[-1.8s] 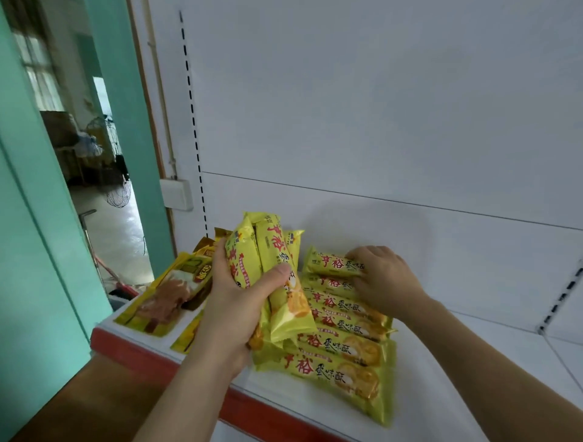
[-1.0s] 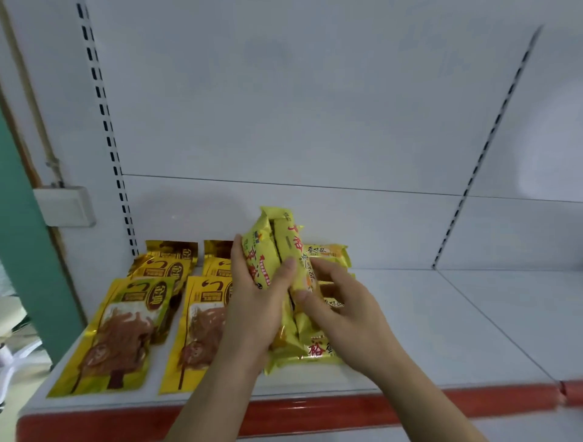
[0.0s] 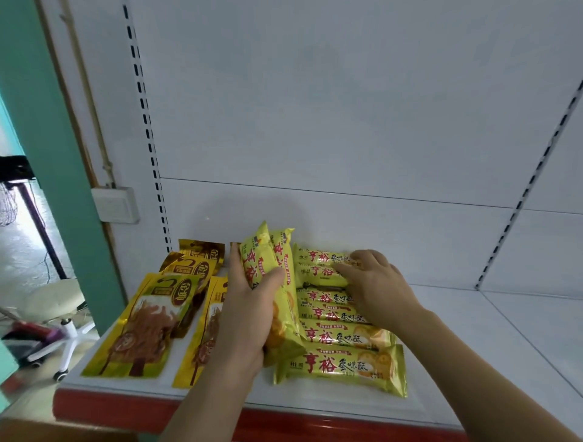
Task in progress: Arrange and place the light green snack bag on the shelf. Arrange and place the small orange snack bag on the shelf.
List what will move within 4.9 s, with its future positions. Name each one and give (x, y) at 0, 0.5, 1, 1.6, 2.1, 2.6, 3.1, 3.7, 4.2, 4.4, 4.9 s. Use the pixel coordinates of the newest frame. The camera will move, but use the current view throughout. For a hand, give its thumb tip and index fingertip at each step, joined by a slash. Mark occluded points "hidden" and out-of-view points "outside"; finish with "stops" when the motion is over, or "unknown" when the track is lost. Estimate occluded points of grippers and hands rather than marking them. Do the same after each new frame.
light green snack bag: (284, 260) (318, 259) (361, 238) (329, 284) (327, 285) (330, 284) (333, 284) (333, 284) (333, 284) (333, 284) hidden
light green snack bag: (271, 290) (294, 276) (306, 272) (294, 286) (303, 292) (314, 290) (324, 303) (348, 309) (348, 309) (348, 309) hidden
left hand: (280, 265)/(242, 233) (315, 262)/(273, 227) (320, 251)/(281, 213) (288, 257)/(256, 227) (293, 261)/(258, 235) (308, 265)/(274, 244) (316, 289)/(306, 272) (339, 295)/(324, 276) outside/(551, 328) outside outside
right hand: (349, 284)/(333, 260) (328, 275)/(325, 253) (364, 260)/(371, 228) (353, 294)/(337, 271) (342, 298)/(327, 274) (339, 283)/(336, 258) (347, 316)/(332, 294) (376, 322)/(390, 284) outside outside outside

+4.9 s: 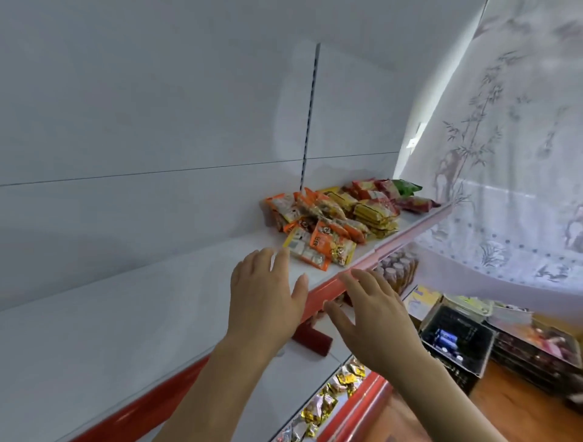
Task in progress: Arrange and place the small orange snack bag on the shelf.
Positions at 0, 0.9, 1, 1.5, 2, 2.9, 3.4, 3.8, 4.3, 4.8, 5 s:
small orange snack bag: (332, 243) (323, 227) (314, 233) (278, 250) (310, 247) (362, 242) (341, 244) hidden hidden hidden hidden
small orange snack bag: (305, 248) (305, 243) (305, 243) (305, 241) (328, 216) (350, 222) (320, 217) (328, 212) (318, 217) (304, 228) (314, 229)
small orange snack bag: hidden (338, 226) (338, 226) (338, 226) (338, 226) (342, 212) (318, 228) (325, 235) hidden hidden hidden
small orange snack bag: hidden (357, 232) (357, 232) (357, 232) (357, 232) (356, 231) (356, 231) (347, 206) (335, 221) (320, 229) (322, 229)
small orange snack bag: hidden hidden hidden hidden hidden hidden (348, 232) (354, 228) (363, 222) (353, 215) (342, 222)
left hand: (303, 270)/(283, 249) (330, 226)/(314, 218) (311, 222)/(300, 222) (261, 235)/(261, 229) (335, 213)/(324, 213) (344, 204)/(328, 203) (332, 212)/(312, 201) (337, 202)/(316, 196) (338, 211)/(304, 199) (322, 220)/(293, 212) (328, 220)/(304, 211)
right hand: (325, 298)/(337, 266) (342, 246)/(336, 238) (346, 238)/(339, 232) (314, 247)/(310, 234) (339, 240)/(324, 222) (378, 213)/(369, 206) (365, 242)/(352, 220) (362, 222)/(355, 203) (364, 229)/(356, 206) (367, 224)/(356, 209) (359, 230)/(349, 211)

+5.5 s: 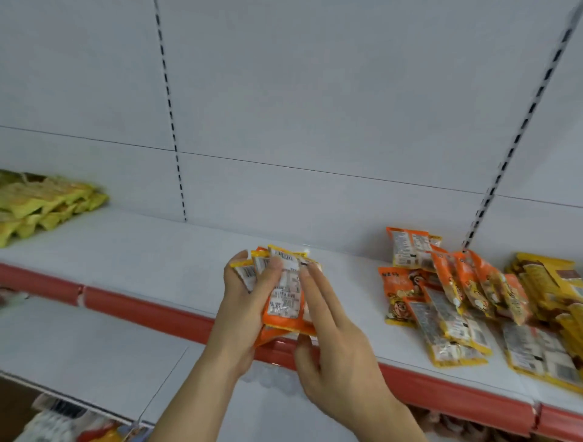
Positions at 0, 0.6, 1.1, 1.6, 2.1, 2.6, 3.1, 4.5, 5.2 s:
small orange snack bag: (271, 335) (56, 290) (67, 243) (47, 242) (28, 241) (8, 240) (14, 229) outside outside
small orange snack bag: (246, 274) (34, 239) (48, 205) (17, 185) (5, 198) (14, 204) (15, 196) outside outside
small orange snack bag: hidden hidden hidden hidden hidden hidden (45, 194) outside (6, 219)
small orange snack bag: (261, 264) (35, 244) (58, 204) outside outside outside outside (19, 194) (40, 193)
small orange snack bag: (289, 292) (89, 230) (118, 190) (129, 202) (115, 205) (101, 200) hidden (86, 193) (86, 193)
left hand: (277, 260)/(261, 250) (72, 237)/(63, 218) (78, 209)/(66, 192) (40, 192)/(33, 166) (21, 207)/(27, 180) (33, 212)/(38, 190) (25, 189)/(46, 182) outside outside/(7, 197)
right hand: (307, 334)/(302, 267) (92, 243)/(80, 221) (123, 180)/(122, 183) (131, 190)/(151, 181) (102, 227)/(114, 216) (106, 201)/(122, 201) (59, 203)/(65, 206) (86, 218)/(100, 199) (93, 222)/(117, 204)

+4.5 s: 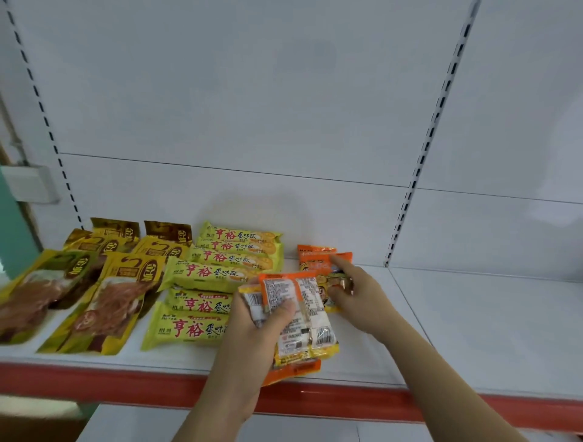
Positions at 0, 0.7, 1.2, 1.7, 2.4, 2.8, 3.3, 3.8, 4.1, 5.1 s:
small orange snack bag: (294, 369) (314, 369) (319, 350) (328, 347) (325, 355) (323, 360) (311, 321) (300, 286) (293, 267) (314, 286)
small orange snack bag: (255, 305) (271, 304) (283, 292) (296, 288) (308, 303) (303, 315) (297, 314) (291, 321) (304, 317) (345, 298)
small orange snack bag: (301, 315) (316, 315) (325, 300) (341, 301) (347, 317) (351, 305) (360, 285) (323, 288) (319, 276) (319, 276)
small orange snack bag: (328, 276) (315, 266) (320, 263) stops
left hand: (292, 300)/(281, 281) (311, 299)/(297, 281) (317, 281)/(297, 263) (323, 275)/(317, 264) (300, 262)/(297, 261) (323, 297)/(312, 276) (289, 282)/(268, 261) (272, 294)/(262, 265) (295, 283)/(268, 254) (339, 278)/(327, 262)
right hand: (333, 285)/(330, 255) (315, 284)/(324, 255) (330, 279)/(334, 309) (353, 314)/(337, 303) (361, 301)/(340, 280) (377, 268)/(402, 242) (366, 279)/(362, 247) (321, 299)/(315, 266) (342, 273)/(341, 246) (363, 320)/(362, 333)

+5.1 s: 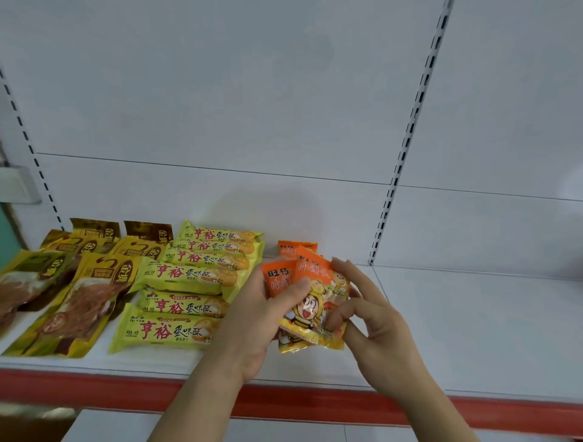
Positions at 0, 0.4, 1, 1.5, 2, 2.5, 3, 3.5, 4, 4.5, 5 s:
small orange snack bag: (281, 287) (291, 319) (272, 314) (290, 316) (298, 336) (315, 336) (315, 336) hidden hidden hidden hidden
small orange snack bag: (315, 299) (326, 294) (310, 294) (305, 294) (300, 293) (300, 293) (300, 293) hidden hidden hidden hidden
left hand: (307, 279)/(299, 261) (288, 273)/(288, 262) (258, 276)/(255, 267) (288, 278)/(259, 247) (288, 342)/(280, 321) (317, 317)/(304, 293) outside/(549, 333) outside outside outside outside
right hand: (335, 321)/(329, 335) (328, 298)/(334, 267) (300, 321)/(294, 295) (300, 315)/(300, 282) (309, 347)/(311, 319) (356, 343)/(369, 311) outside outside outside outside outside

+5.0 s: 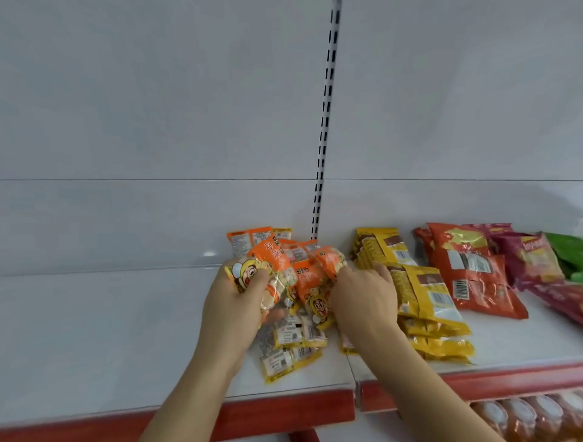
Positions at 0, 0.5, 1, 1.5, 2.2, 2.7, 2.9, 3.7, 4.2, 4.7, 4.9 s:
small orange snack bag: (261, 273) (218, 275) hidden hidden hidden hidden hidden hidden hidden hidden hidden
small orange snack bag: (330, 264) (249, 263) (237, 298) (188, 280) (178, 278) (193, 282) (208, 279) (189, 303) (29, 340) outside outside
small orange snack bag: (312, 292) (312, 292) (303, 276) (229, 268) (205, 261) (222, 259) (236, 256) (166, 272) (113, 284) outside outside
small orange snack bag: (285, 273) (285, 273) (285, 273) (285, 273) (223, 271) (244, 295) (258, 297) (241, 320) (79, 336) outside outside
small orange snack bag: (347, 342) (347, 342) (347, 342) (347, 342) (347, 342) (353, 323) (355, 315) (293, 290) (128, 347) outside outside
left hand: (263, 268)/(264, 265) (259, 262)/(262, 255) (233, 278)/(218, 271) (221, 270)/(207, 260) (200, 275)/(185, 263) (245, 286)/(208, 259) (256, 292)/(223, 260) (247, 304)/(201, 285) (89, 334)/(50, 305) outside outside
right hand: (351, 282)/(342, 288) (268, 313)/(248, 289) (315, 290)/(320, 308) (213, 329)/(208, 282) (215, 298)/(224, 285) (308, 320)/(307, 295) (338, 338)/(352, 339) (337, 300)/(329, 303) (99, 362)/(124, 365) outside outside

